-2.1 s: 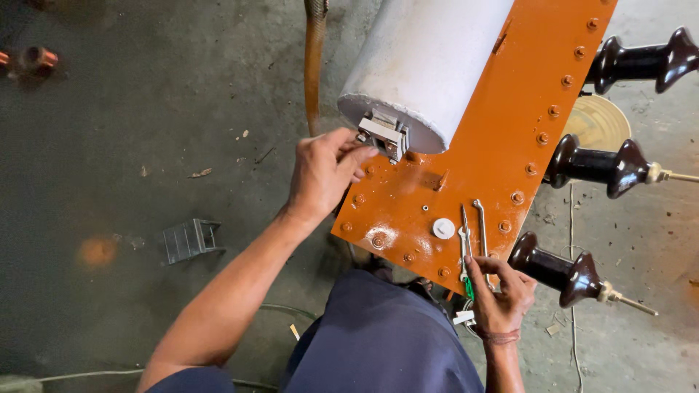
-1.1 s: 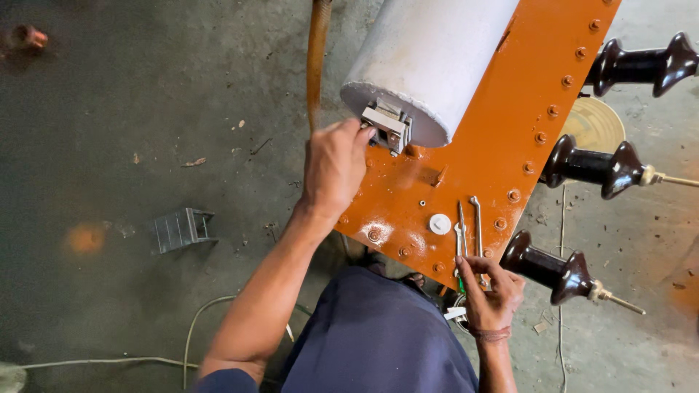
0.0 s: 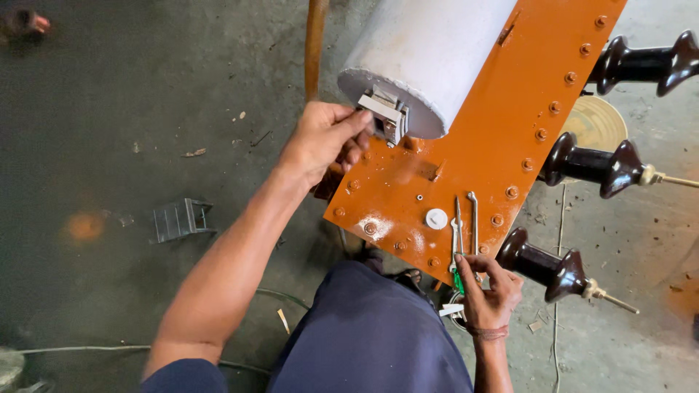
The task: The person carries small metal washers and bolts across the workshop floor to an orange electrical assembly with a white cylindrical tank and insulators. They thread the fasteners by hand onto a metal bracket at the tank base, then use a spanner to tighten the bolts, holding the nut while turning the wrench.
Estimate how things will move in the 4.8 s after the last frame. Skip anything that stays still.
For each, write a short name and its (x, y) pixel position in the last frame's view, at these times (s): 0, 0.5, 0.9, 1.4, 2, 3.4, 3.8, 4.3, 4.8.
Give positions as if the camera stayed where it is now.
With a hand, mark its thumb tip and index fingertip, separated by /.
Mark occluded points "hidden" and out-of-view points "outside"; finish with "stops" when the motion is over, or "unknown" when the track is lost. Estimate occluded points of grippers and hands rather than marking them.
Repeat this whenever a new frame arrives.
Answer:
small steel nut: (419, 198) (419, 198) (419, 198) (419, 198) (419, 198) (419, 198) (419, 198) (412, 174) (400, 136)
small steel nut: (362, 111) (364, 114) (363, 112) (366, 113) (368, 106) (371, 108) (367, 114) (376, 121) (376, 121)
left hand: (368, 114)/(365, 132) (369, 116)/(361, 125) (373, 118)/(361, 120) (370, 120)/(356, 125) (372, 106)/(370, 122) (374, 111)/(363, 124) (368, 111)/(377, 134) (357, 137)/(355, 148) (387, 139)/(399, 148)
right hand: (459, 259)/(465, 260) (456, 259)/(461, 259) (456, 258)/(463, 256) (451, 254)/(458, 253) (454, 251)/(462, 252) (453, 257)/(461, 257) (426, 208)/(435, 206) (413, 194)/(421, 195) (402, 145)/(409, 143)

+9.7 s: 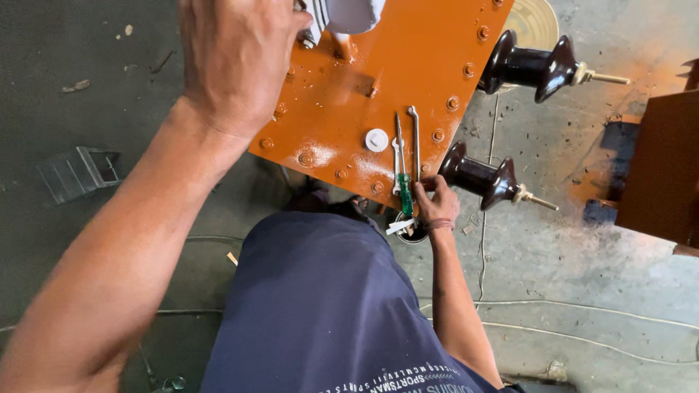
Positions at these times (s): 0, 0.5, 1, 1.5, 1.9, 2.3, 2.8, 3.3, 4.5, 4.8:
long steel ring spanner: (416, 155) (415, 150) (424, 156) (439, 169) (416, 167) (407, 180) (434, 156) (389, 157) (331, 92) (338, 89)
right hand: (414, 178)/(424, 177) (414, 175)/(423, 168) (417, 166)/(428, 163) (431, 177)/(417, 189) (428, 177)/(401, 178) (419, 179)/(392, 186) (428, 160)/(408, 164) (391, 156)/(380, 153) (334, 97)/(354, 103) (333, 93)/(353, 97)

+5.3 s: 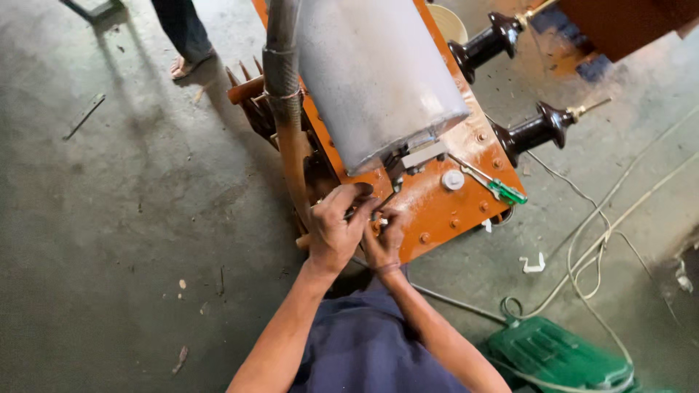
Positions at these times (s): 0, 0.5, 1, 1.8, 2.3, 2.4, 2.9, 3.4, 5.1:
long steel ring spanner: (382, 205) (363, 209) (402, 196) (466, 174) (399, 196) (393, 198) (491, 182) (491, 172) hidden
left hand: (373, 199)/(366, 190) (288, 231)/(291, 225) (401, 191)/(397, 176) (387, 192)/(393, 186) (390, 187)/(394, 190) (391, 192)/(394, 195) (418, 186)/(428, 181) (417, 186)/(426, 182) (419, 184)/(422, 184)
right hand: (360, 213)/(381, 204) (358, 194)/(365, 194) (349, 205)/(392, 184) (402, 186)/(427, 186) (394, 175)/(398, 175) (388, 179)/(385, 183) (455, 184)/(486, 181) (455, 178)/(487, 169) (380, 178)/(387, 176)

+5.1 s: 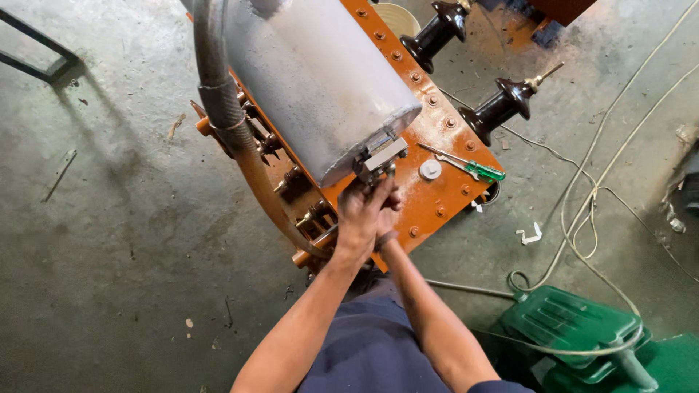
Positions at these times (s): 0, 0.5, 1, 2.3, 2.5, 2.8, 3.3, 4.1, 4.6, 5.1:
long steel ring spanner: hidden (390, 194) hidden (449, 198) (491, 177) (475, 154) (490, 160) (444, 159) (375, 199) (378, 195)
left hand: (388, 182)/(392, 181) (332, 223)/(340, 216) (391, 193)/(391, 186) (383, 174)/(406, 167) (382, 172)/(404, 170) (381, 192)/(372, 180) (384, 189)/(372, 177) (383, 183)/(371, 173) (195, 308)/(197, 290) (275, 259)/(277, 251)
right hand: (353, 182)/(360, 179) (347, 255)/(350, 202) (399, 170)/(386, 169) (454, 195)/(450, 198) (469, 171)/(478, 171) (414, 183)/(436, 169) (410, 191)/(438, 176) (414, 167)/(444, 144) (310, 256)/(319, 189) (337, 228)/(357, 201)

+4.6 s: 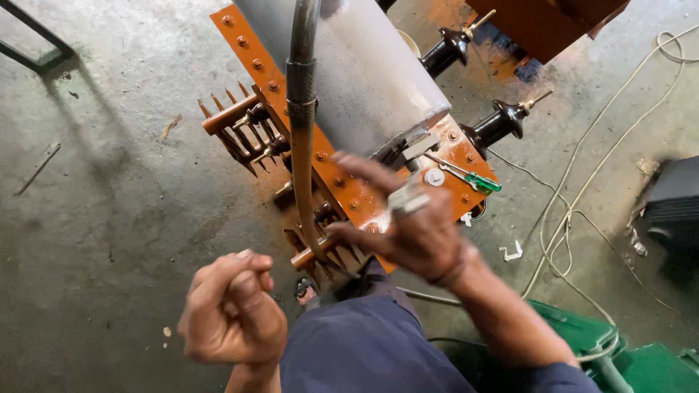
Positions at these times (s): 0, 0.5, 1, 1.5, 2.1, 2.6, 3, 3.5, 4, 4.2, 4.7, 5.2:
long steel ring spanner: (411, 186) (389, 196) (424, 198) (501, 134) (409, 185) (498, 124) (463, 147) (390, 196) (524, 100) (510, 117) (457, 152) (487, 170)
left hand: (248, 272)/(247, 257) (305, 242)/(306, 235) (404, 197)/(400, 189) (433, 163)/(427, 158) (414, 171)/(404, 165) (357, 198)/(355, 197) (370, 216)/(367, 213) (300, 243)/(307, 239) (357, 234)/(357, 231) (357, 230)/(356, 226) (358, 226)/(358, 223) (410, 187)/(403, 181)
right hand: (344, 238)/(360, 173) (350, 224)/(368, 200) (417, 192)/(421, 200) (440, 170)/(466, 153) (352, 243)/(370, 217) (468, 114)/(503, 112) (491, 125)/(483, 131) (322, 270)/(325, 217) (453, 158)/(493, 122) (453, 146)/(493, 129) (453, 151)/(457, 147) (448, 180)/(477, 171)

